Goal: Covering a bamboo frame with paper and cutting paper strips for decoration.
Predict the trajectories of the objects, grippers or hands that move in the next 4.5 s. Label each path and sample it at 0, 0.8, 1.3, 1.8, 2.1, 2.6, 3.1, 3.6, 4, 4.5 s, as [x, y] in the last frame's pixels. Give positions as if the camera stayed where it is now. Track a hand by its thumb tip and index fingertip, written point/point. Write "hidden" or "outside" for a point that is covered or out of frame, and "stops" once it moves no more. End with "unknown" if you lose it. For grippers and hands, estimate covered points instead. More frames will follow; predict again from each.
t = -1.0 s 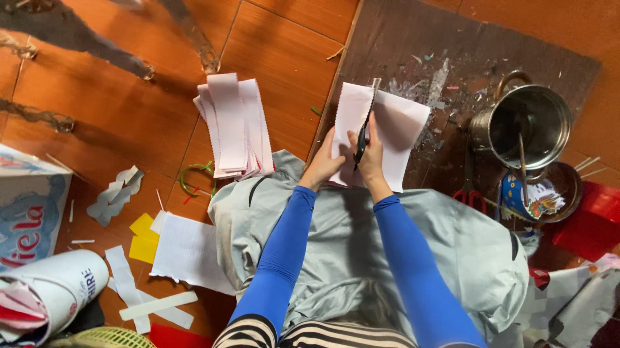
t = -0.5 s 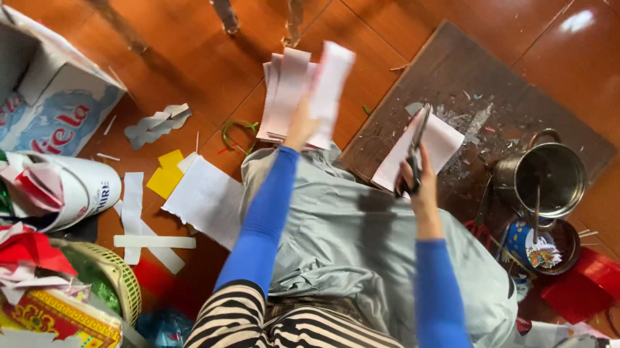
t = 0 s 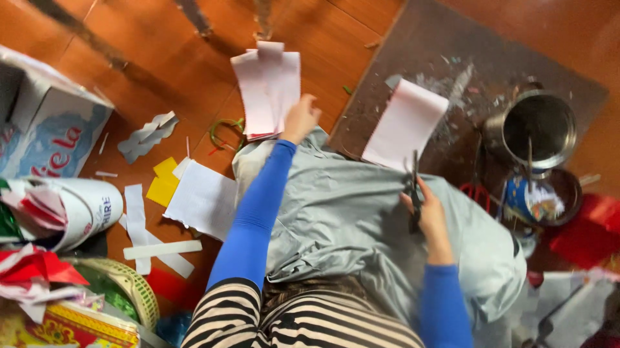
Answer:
black-handled scissors: [415, 191] [410, 197] [405, 198] [384, 192] [384, 190] [388, 183] [395, 173] [402, 154] [409, 147] [414, 136]
folded pale pink paper sheet: [407, 126] [403, 116] [395, 114] [406, 123] [409, 123] [408, 133] [408, 138] [413, 138] [416, 139] [430, 142]
left hand: [316, 112]/[310, 100] [370, 148]/[366, 132] [373, 152]/[364, 132] [382, 158]/[375, 137] [384, 159]/[378, 139] [384, 165]/[378, 147] [381, 163]/[380, 147] [383, 167]/[384, 132] stops
right hand: [403, 198]/[417, 177] [397, 206]/[412, 184] [393, 204]/[409, 184] [377, 203]/[389, 180] [371, 198]/[389, 176] [377, 183]/[388, 167] [384, 173]/[391, 159] [389, 156]/[399, 141] [393, 148]/[407, 132] [400, 135]/[412, 121]

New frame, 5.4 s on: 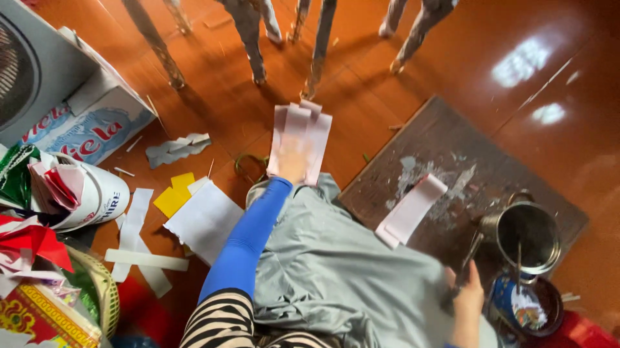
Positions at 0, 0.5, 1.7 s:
pile of pale pink paper strips: [299, 142] [255, 145] [182, 164]
left hand: [308, 161]/[308, 139] [290, 166]/[285, 146] [325, 49]/[296, 26]
right hand: [446, 269]/[473, 258] [446, 270]/[473, 258] [466, 289]/[478, 286]

